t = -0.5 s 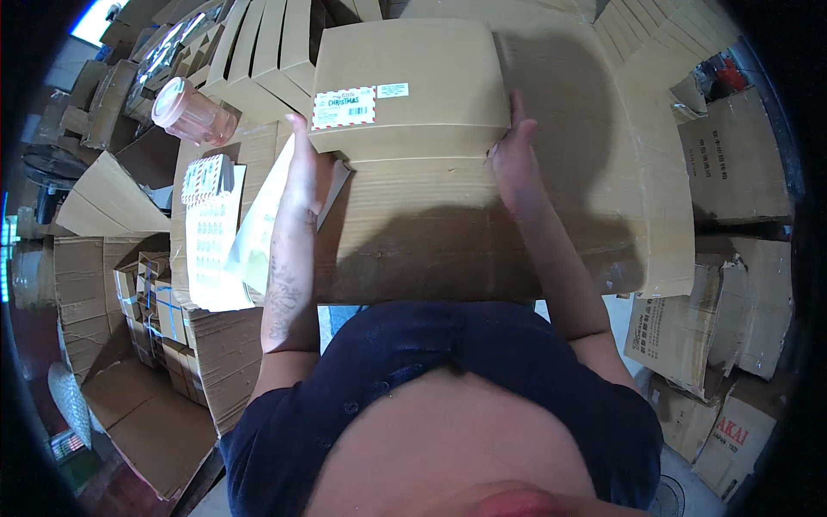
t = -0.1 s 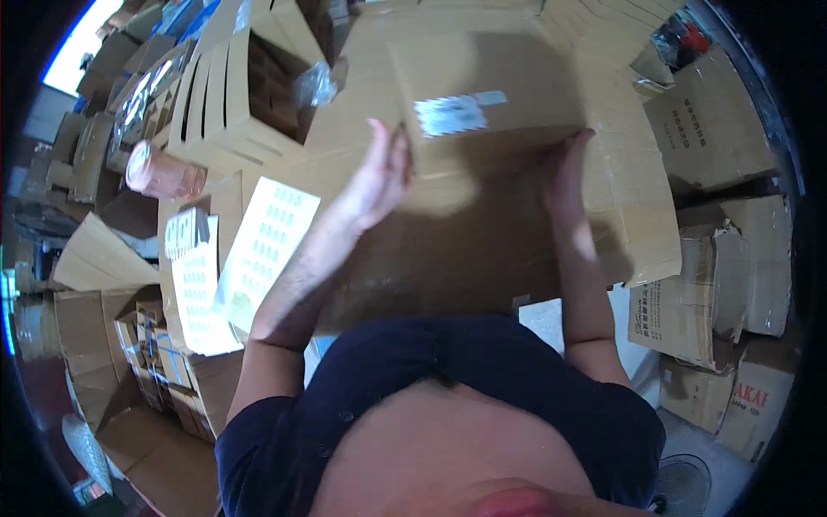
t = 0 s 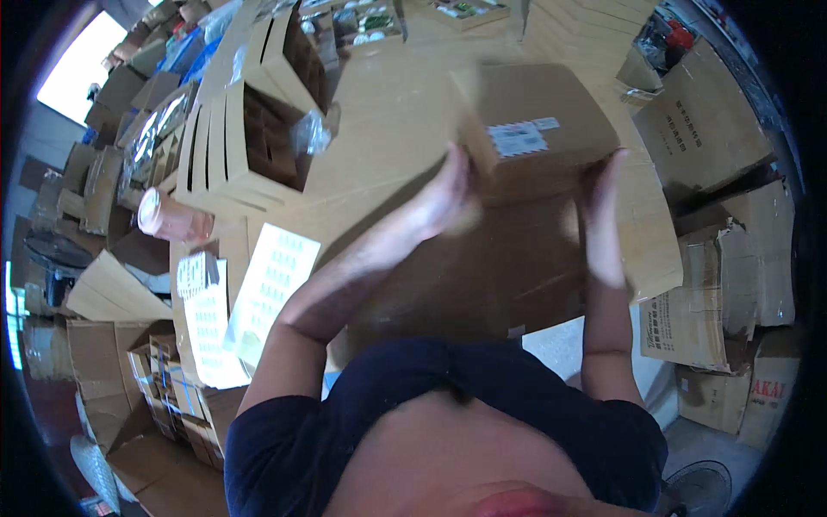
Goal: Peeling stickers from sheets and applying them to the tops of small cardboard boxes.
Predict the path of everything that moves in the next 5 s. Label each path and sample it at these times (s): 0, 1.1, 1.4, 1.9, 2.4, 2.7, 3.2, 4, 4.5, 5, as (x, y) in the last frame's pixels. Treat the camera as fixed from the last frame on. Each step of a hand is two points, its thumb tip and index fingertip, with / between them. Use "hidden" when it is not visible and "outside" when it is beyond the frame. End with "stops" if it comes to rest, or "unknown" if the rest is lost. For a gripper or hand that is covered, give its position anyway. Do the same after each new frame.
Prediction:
stack of labeled cardboard boxes: (532, 129) (582, 120) (586, 111) stops
small cardboard box with dividers: (218, 149) (218, 149) (218, 149) (207, 143) (216, 146) (246, 144) (325, 107) (316, 98) (316, 98) (341, 85)
small cardboard box with dividers: (253, 149) (253, 149) (253, 149) (236, 132) (237, 138) (268, 134) (340, 113) (323, 132) (323, 132) (395, 134)
small cardboard box with dividers: (261, 58) (261, 58) (261, 58) (261, 58) (297, 111) (329, 120) (359, 124) (357, 173) (368, 289) (365, 289)
small cardboard box with dividers: (293, 62) (293, 62) (293, 62) (275, 70) (328, 99) (356, 112) (374, 144) (433, 265) (524, 269) (492, 276)
left hand: (444, 143)/(463, 150) (525, 148)/(513, 117) (232, 136)/(220, 130) (273, 170)/(228, 146) (271, 188)/(237, 160) (262, 186)/(244, 165) (243, 114)/(283, 113) (316, 195)/(317, 164) (318, 297)/(323, 269) (356, 132)/(342, 96)
right hand: (621, 150)/(583, 121) (643, 145)/(654, 146) (515, 119)/(541, 98) (244, 74)/(237, 49) (340, 171)/(321, 139) (370, 124)/(364, 121) (323, 201)/(382, 144) (477, 262)/(464, 252) (524, 319)/(526, 294) (389, 97)/(387, 74)

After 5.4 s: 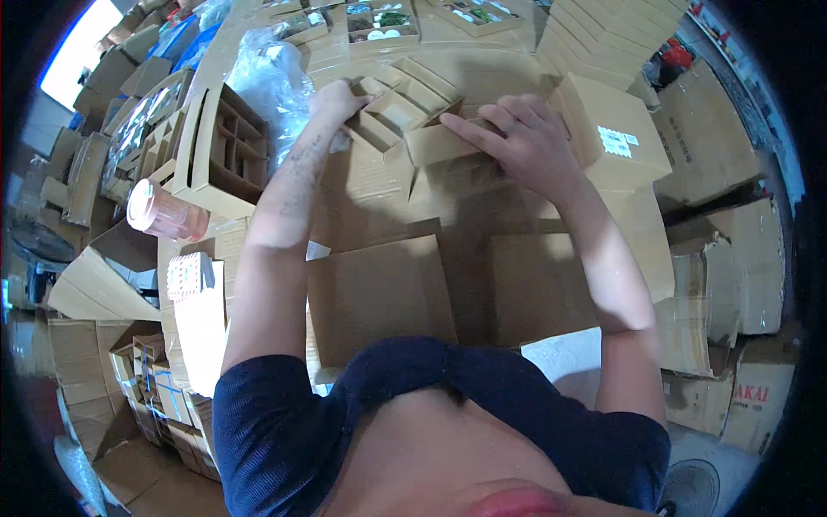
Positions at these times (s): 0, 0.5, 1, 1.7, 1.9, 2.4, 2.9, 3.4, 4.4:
small cardboard box with dividers: (401, 103) (376, 159) (375, 187) stops
small cardboard box with dividers: (463, 153) (491, 174) (497, 180) (501, 173) stops
stickers with striped borders: (187, 274) (187, 274) (187, 274) (187, 274) (187, 274) (187, 274) (187, 274) (192, 266) (172, 259)
left hand: (369, 96)/(355, 89) (312, 162)/(346, 124) (340, 211)/(315, 168) (375, 228)/(338, 191) (376, 227)/(340, 190) (316, 213)/(305, 198) (173, 286)/(165, 286) (190, 266)/(165, 266) (163, 268)/(153, 270)
right hand: (494, 138)/(453, 121) (498, 216)/(493, 183) (500, 201)/(511, 179) (475, 211)/(477, 195) (692, 406)/(676, 422) (682, 396)/(675, 411) (683, 397)/(676, 417) (707, 399)/(700, 429) (733, 351)/(703, 416)

